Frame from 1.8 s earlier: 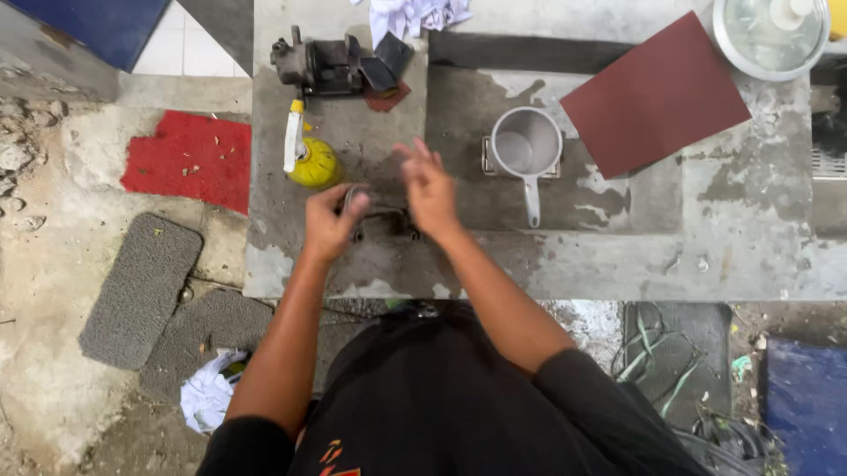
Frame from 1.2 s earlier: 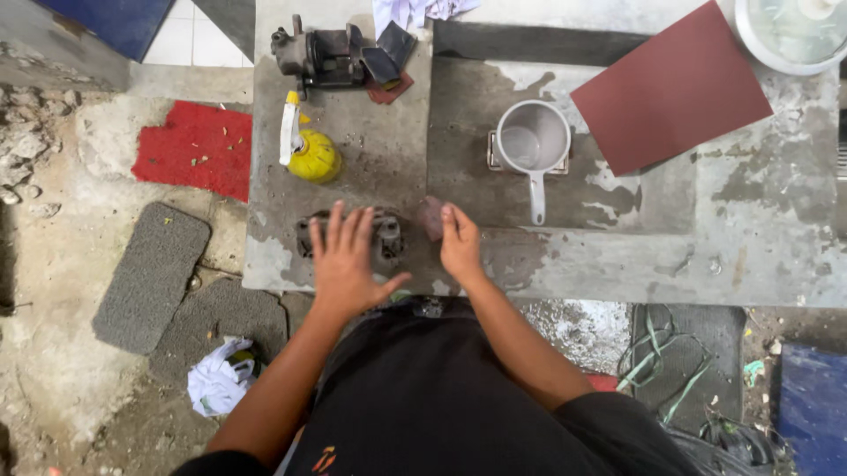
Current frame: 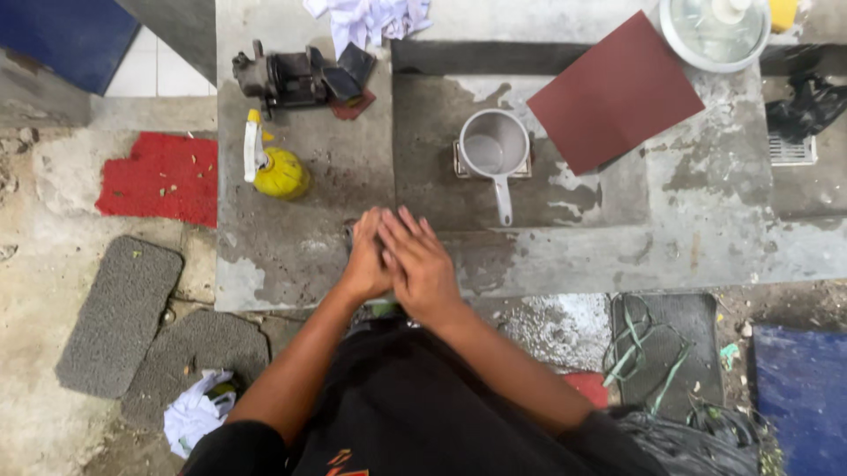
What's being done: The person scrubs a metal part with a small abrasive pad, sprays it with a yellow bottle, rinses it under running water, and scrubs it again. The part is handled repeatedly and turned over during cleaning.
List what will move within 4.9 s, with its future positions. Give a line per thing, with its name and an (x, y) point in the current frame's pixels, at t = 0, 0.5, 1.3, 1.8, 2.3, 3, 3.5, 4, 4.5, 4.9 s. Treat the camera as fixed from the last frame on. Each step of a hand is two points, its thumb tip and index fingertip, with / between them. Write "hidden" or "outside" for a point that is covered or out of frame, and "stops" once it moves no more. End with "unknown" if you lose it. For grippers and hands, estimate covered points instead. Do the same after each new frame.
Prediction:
dark metal caliper bracket: (355, 233) (366, 236) (348, 236) (337, 236) (334, 243) stops
left hand: (405, 255)/(394, 213) (401, 258)/(362, 212) (403, 251)/(388, 200) (350, 237)/(333, 217) (327, 212)/(342, 227) (306, 211)/(331, 218) (293, 205)/(320, 218) (331, 208)/(335, 207) (329, 202)/(329, 211) (330, 201)/(326, 212)
right hand: (386, 253)/(380, 222) (405, 204)/(401, 170) (370, 225)/(361, 198) (376, 237)/(366, 208) (352, 246)/(337, 218) (353, 257)/(339, 230) (352, 271)/(337, 241) (356, 246)/(345, 221) (355, 246)/(346, 231) (357, 242)/(346, 231)

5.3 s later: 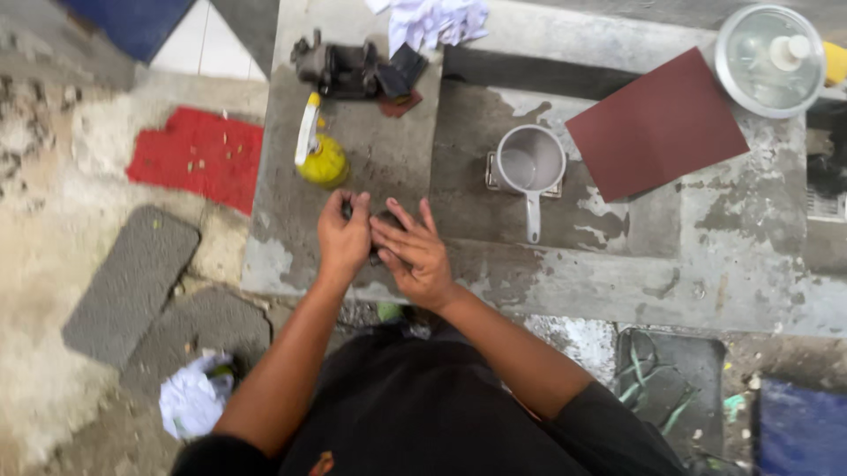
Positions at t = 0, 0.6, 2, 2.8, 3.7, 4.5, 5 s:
dark metal caliper bracket: (376, 227) (364, 233) (393, 187) (402, 171) (456, 152) (609, 102) (561, 120)
yellow spray bottle: (319, 155) (319, 155) (319, 155) (337, 203) (339, 255) (390, 268) (388, 265)
left hand: (365, 192)/(361, 204) (342, 196)/(356, 210) (326, 156)/(293, 156) (348, 157)/(349, 155) (374, 221)/(377, 214) (411, 235)/(417, 226) (406, 232)/(413, 223)
right hand: (387, 240)/(378, 223) (375, 241)/(365, 225) (414, 177)/(420, 181) (427, 166)/(430, 175) (477, 150)/(484, 147) (631, 105)/(654, 86) (583, 121)/(601, 101)

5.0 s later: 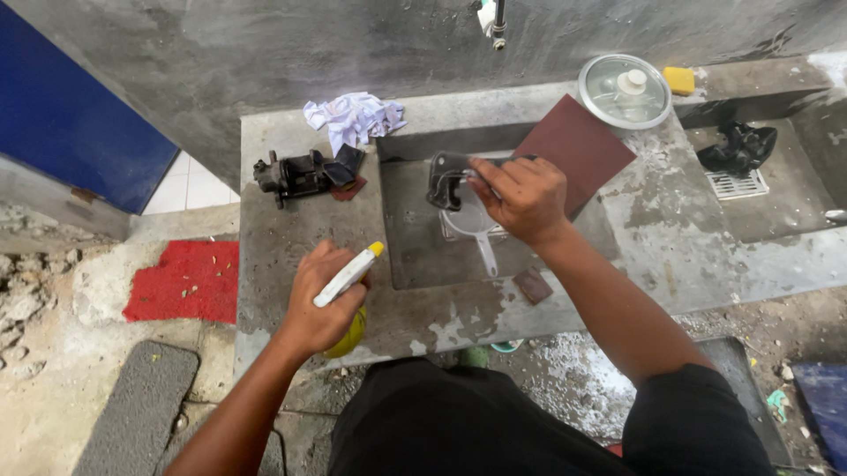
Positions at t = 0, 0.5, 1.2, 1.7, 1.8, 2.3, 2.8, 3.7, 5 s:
dark metal caliper bracket: (451, 180) (437, 186) (424, 227) (415, 249) (413, 250) (406, 222) (396, 228) (391, 233) (368, 216)
yellow spray bottle: (343, 320) (338, 310) (330, 304) (330, 302) (324, 312) (326, 329) (317, 332) (316, 321) (305, 308)
left hand: (357, 292)/(361, 284) (351, 286)/(354, 280) (342, 286)/(348, 277) (345, 279)/(351, 271) (341, 277)/(346, 272) (347, 299)/(348, 295) (336, 296)/(341, 286) (333, 293)/(338, 285) (340, 289)/(341, 278)
right hand: (467, 177)/(474, 161) (463, 173)/(466, 164) (443, 192)/(435, 196) (438, 209)/(415, 211) (432, 210)/(413, 211) (421, 193)/(417, 212) (412, 194)/(414, 225) (413, 196)/(411, 218) (395, 194)/(387, 191)

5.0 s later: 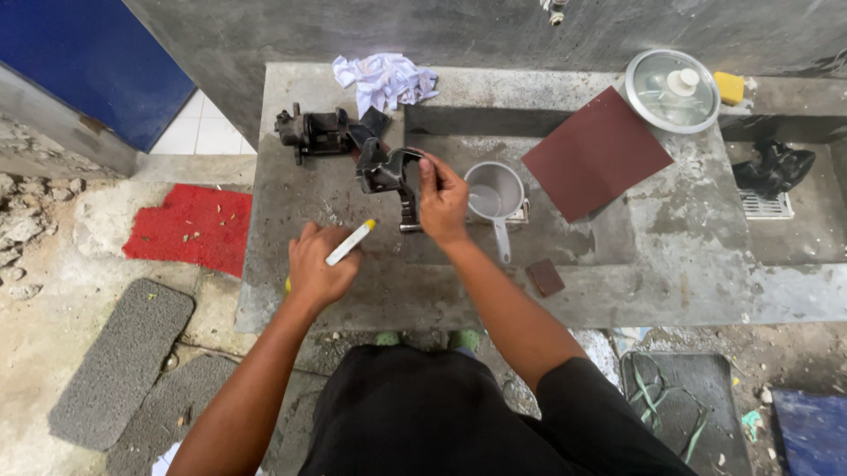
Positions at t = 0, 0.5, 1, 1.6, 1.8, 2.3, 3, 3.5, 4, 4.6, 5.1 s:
dark metal caliper bracket: (394, 182) (385, 195) (391, 191) (414, 167) (422, 175) (381, 213) (381, 215) (381, 215) (382, 210) (385, 224) (385, 213)
yellow spray bottle: (318, 268) (321, 274) (333, 261) (331, 277) (344, 276) (302, 290) (343, 283) (437, 277) (442, 274) (439, 279) (445, 297)
left hand: (355, 254)/(357, 243) (360, 247)/(364, 241) (376, 244)/(379, 237) (378, 252)/(381, 240) (380, 255)/(381, 241) (348, 260)/(344, 253) (358, 238)/(355, 235) (451, 234)/(415, 213) (391, 202)/(385, 201) (421, 169)/(413, 178) (389, 207)/(378, 176)
right hand: (425, 163)/(417, 159) (414, 173)/(402, 164) (424, 169)/(414, 157) (440, 152)/(429, 149) (445, 147)/(426, 155) (391, 168)/(370, 193) (393, 221)/(388, 211) (425, 273)/(437, 219) (418, 267)/(424, 247) (408, 255)/(411, 231) (405, 258)/(411, 237)

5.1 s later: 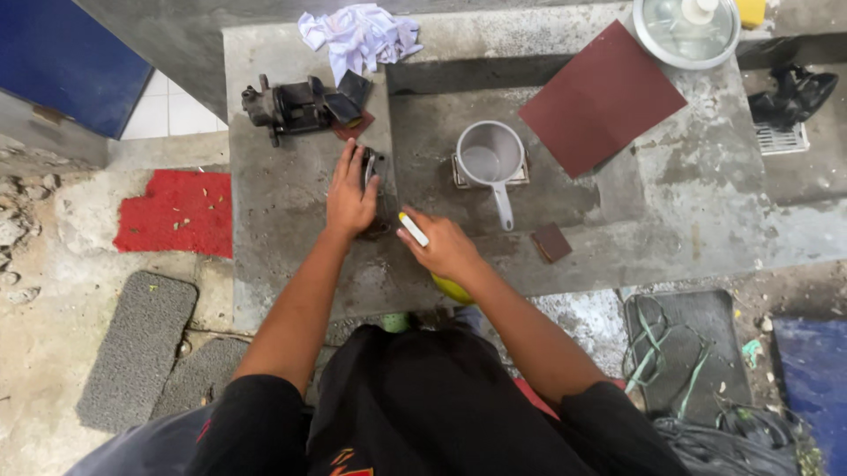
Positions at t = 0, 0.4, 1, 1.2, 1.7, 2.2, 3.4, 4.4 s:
dark metal caliper bracket: (372, 185) (374, 190) (373, 188) (371, 188) (372, 186) (370, 187) (367, 150) (378, 197)
left hand: (376, 178)/(360, 145) (374, 175)/(362, 148) (377, 173)/(361, 148) (356, 171)/(354, 171) (356, 186)/(364, 188) (381, 219)/(367, 205) (385, 125)/(381, 141) (397, 179)/(365, 183)
right hand: (399, 234)/(403, 210) (395, 245)/(401, 230) (396, 253)/(402, 236) (406, 249)/(408, 228) (397, 243)/(403, 228) (408, 239)/(410, 217) (411, 200)/(413, 206) (402, 208)/(406, 217)

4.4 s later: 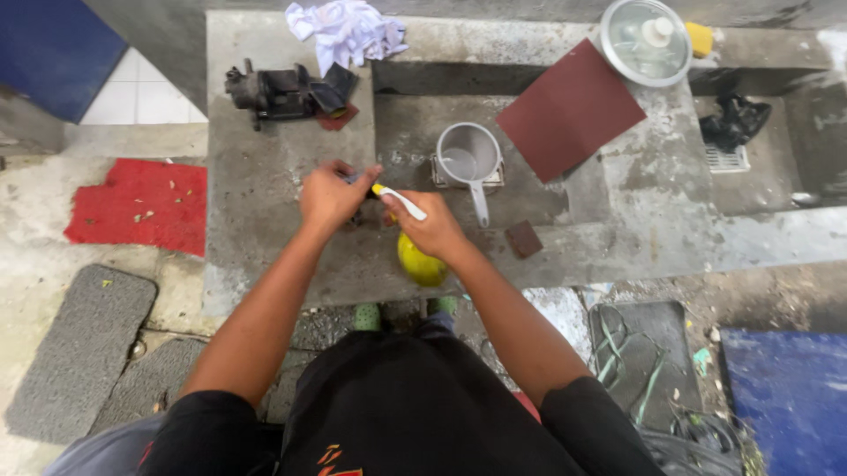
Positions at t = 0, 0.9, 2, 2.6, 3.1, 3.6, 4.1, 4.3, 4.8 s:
dark metal caliper bracket: (360, 189) (295, 189) (311, 183) (285, 199) (233, 245) (386, 223) (574, 245) (631, 240) (669, 243)
yellow spray bottle: (420, 250) (387, 256) (399, 260) (367, 218) (352, 211) (352, 211) (352, 211) hidden hidden
left hand: (380, 172)/(347, 176) (288, 164)/(258, 149) (317, 181)/(284, 165) (272, 193)/(238, 180) (215, 249)/(181, 235) (363, 246)/(340, 191) (558, 239)/(552, 212) (614, 234)/(609, 205) (653, 238)/(641, 219)
right hand: (385, 199)/(387, 210) (339, 205)/(342, 223) (345, 216)/(357, 215) (355, 186)/(363, 145) (363, 236)/(400, 168) (569, 304)/(594, 289) outside (800, 448)/(807, 445) (795, 290)/(790, 282)

